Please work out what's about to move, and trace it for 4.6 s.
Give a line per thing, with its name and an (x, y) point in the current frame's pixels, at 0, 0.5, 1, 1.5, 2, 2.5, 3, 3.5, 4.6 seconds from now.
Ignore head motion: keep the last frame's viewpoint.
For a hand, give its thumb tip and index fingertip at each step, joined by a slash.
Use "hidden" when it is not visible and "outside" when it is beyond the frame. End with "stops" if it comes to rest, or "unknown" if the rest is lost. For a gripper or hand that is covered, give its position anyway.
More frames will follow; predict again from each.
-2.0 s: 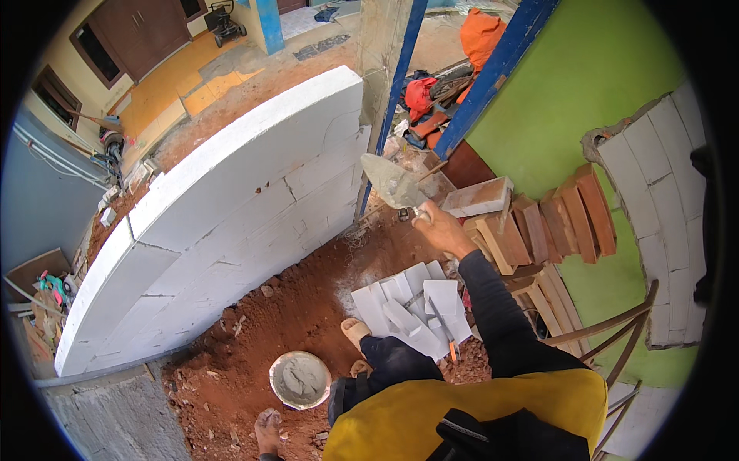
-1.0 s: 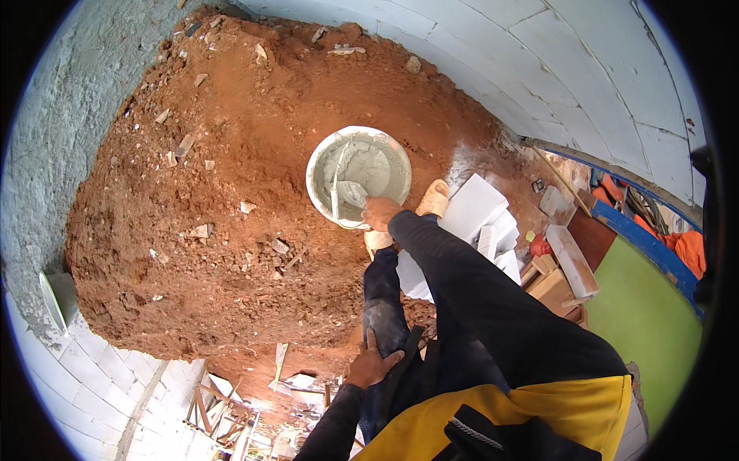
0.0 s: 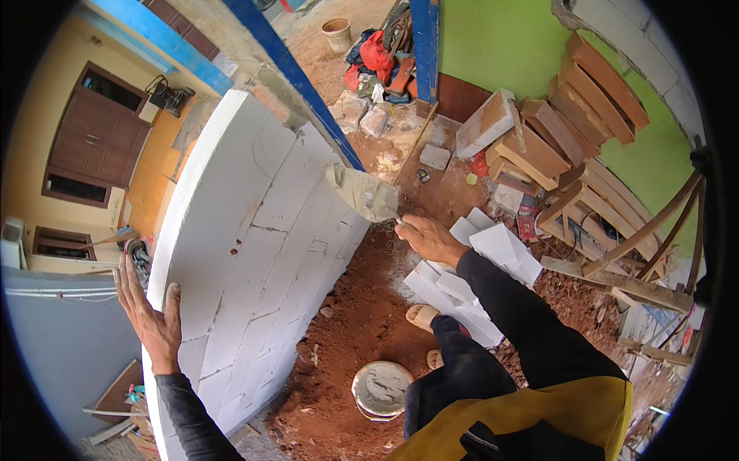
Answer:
metal trowel with wooden handle: (369, 196) (310, 140) (292, 111) (318, 120) (319, 130) (310, 88) (387, 306) (390, 385) (390, 385)
narrow white block piece: (456, 287) (456, 287) (456, 287) (456, 287) (456, 287) (456, 287) (456, 287) (456, 287) (377, 383)
left hand: (172, 291)/(133, 263) (181, 250)/(156, 228) (187, 251)/(158, 231) (193, 249)/(161, 232) (196, 248)/(162, 232) (195, 248)/(163, 230) (219, 270)/(170, 257) (414, 419)/(396, 410) (337, 450)/(334, 417)
right hand: (398, 231)/(408, 235) (334, 167)/(346, 166) (317, 140)/(332, 139) (338, 157)/(352, 145) (338, 142)/(344, 136) (346, 98)/(350, 109) (414, 315)/(425, 316) (445, 327)/(452, 302) (425, 406)/(412, 386)

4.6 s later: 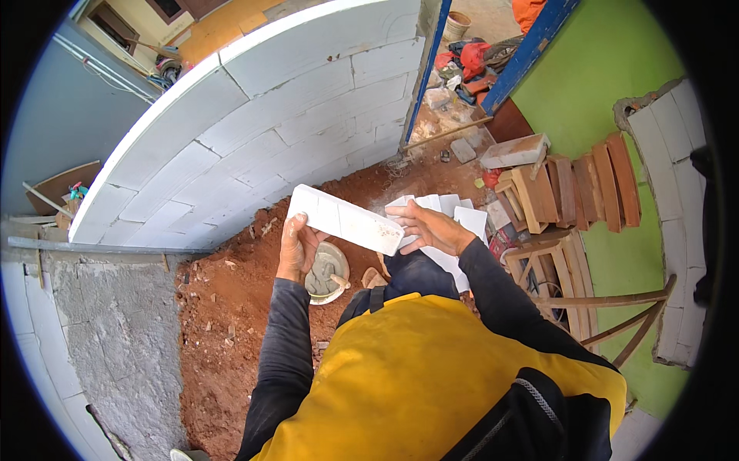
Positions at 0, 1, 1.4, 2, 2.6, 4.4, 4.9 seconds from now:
narrow white block piece: (346, 220) outside outside outside outside hidden hidden
left hand: (305, 212)/(314, 197) outside outside outside outside unknown
right hand: (407, 206)/(389, 213) (434, 154)/(430, 154) (455, 230)/(454, 234) (463, 236)/(461, 239) (463, 230)/(462, 234) (425, 264)/(426, 269) (443, 265)/(441, 274)

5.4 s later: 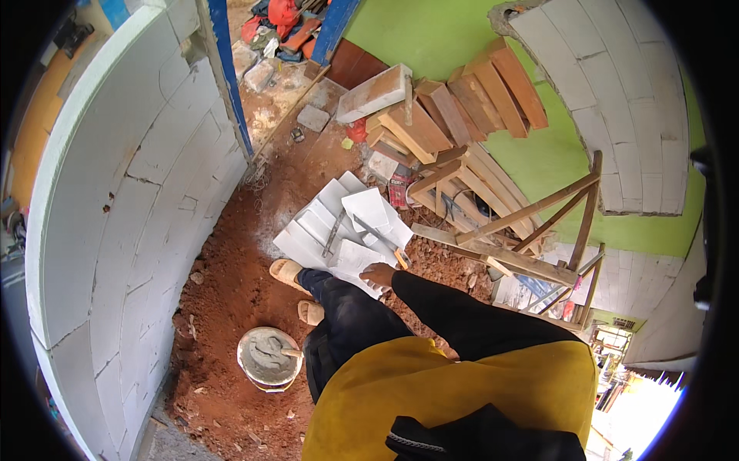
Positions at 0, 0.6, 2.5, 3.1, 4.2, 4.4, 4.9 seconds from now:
narrow white block piece: (182, 16) (182, 16) (182, 16) (182, 16) outside stops
hatchet with wooden handle: (409, 100) (409, 100) (410, 108) (411, 87) outside hidden hidden
left hand: outside (240, 406)/(222, 391) unknown
right hand: (360, 277)/(364, 279) (399, 330)/(400, 333) (406, 128)/(421, 133) (416, 95)/(412, 92) (354, 2)/outside unknown

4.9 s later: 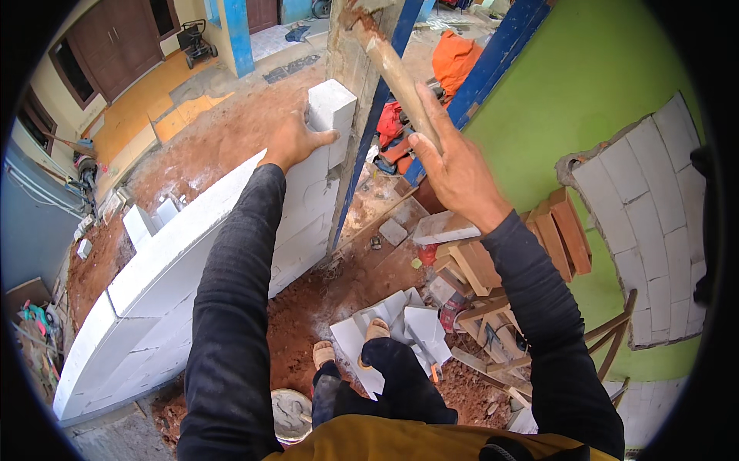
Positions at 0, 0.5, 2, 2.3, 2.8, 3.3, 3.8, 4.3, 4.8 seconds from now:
narrow white block piece: (334, 119) (332, 123) (331, 130) (329, 132) stops
hatchet with wooden handle: (393, 74) (376, 120) (381, 109) (371, 128) (369, 110) (384, 83) (369, 144) (370, 139) (366, 103)
right hand: (415, 151)/(419, 99) (410, 167)/(403, 122) (413, 157)/(410, 113) (399, 163)/(395, 119) (402, 155)/(397, 110) (401, 155)/(406, 107) (396, 172)/(395, 127) (398, 176)/(395, 132) (394, 152)/(396, 107)

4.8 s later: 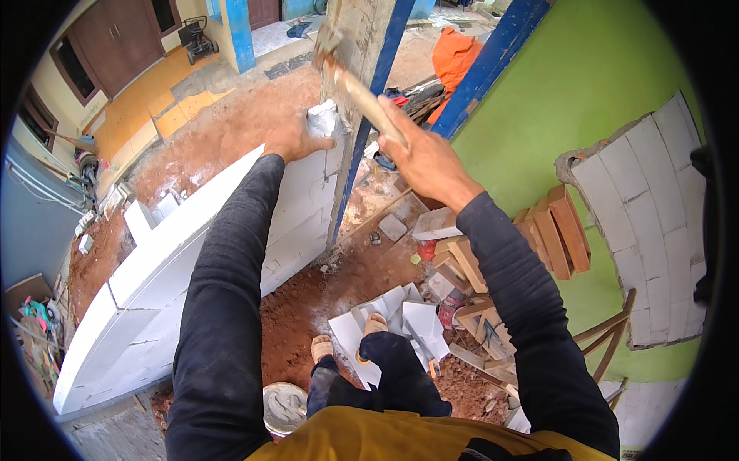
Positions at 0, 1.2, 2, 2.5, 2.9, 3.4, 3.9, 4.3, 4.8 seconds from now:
hatchet with wooden handle: (361, 98) (360, 133) (366, 120) (363, 147) (358, 137) (357, 100) (358, 126) (421, 199) (429, 255)
left hand: (330, 144)/(305, 116) (329, 146)/(303, 117) (329, 148)/(302, 117) (329, 148)/(304, 121) (330, 148)/(302, 118) (330, 148)/(294, 125) (331, 147)/(301, 125) (320, 125)/(313, 105) (312, 122)/(297, 99)
right hand: (388, 146)/(391, 102) (392, 178)/(393, 134) (390, 170)/(394, 127) (389, 179)/(390, 135) (388, 182)/(389, 139) (381, 158)/(385, 113) (384, 168)/(387, 125) (428, 255)/(445, 219) (428, 301)/(440, 278)

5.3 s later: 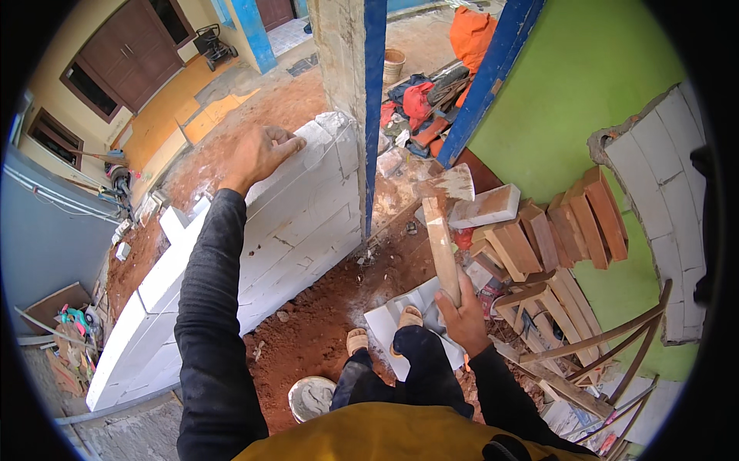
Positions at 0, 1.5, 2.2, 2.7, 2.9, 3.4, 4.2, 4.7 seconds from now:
hatchet with wooden handle: (440, 239) (474, 293) (467, 297) (463, 300) (463, 304) (378, 153) (430, 191) (478, 325)
left hand: (307, 154)/(292, 139) (335, 126)/(336, 127) (358, 119)/(356, 113) (360, 117)/(360, 116) (357, 126)/(356, 120) (321, 163)/(299, 125) (338, 159)/(322, 118) (332, 153)/(320, 113)
right hand: (438, 290)/(453, 260) (466, 328)/(477, 308) (476, 325)/(486, 306) (469, 334)/(476, 314) (464, 337)/(470, 321) (403, 204)/(406, 155) (438, 246)/(456, 205) (475, 350)/(483, 338)

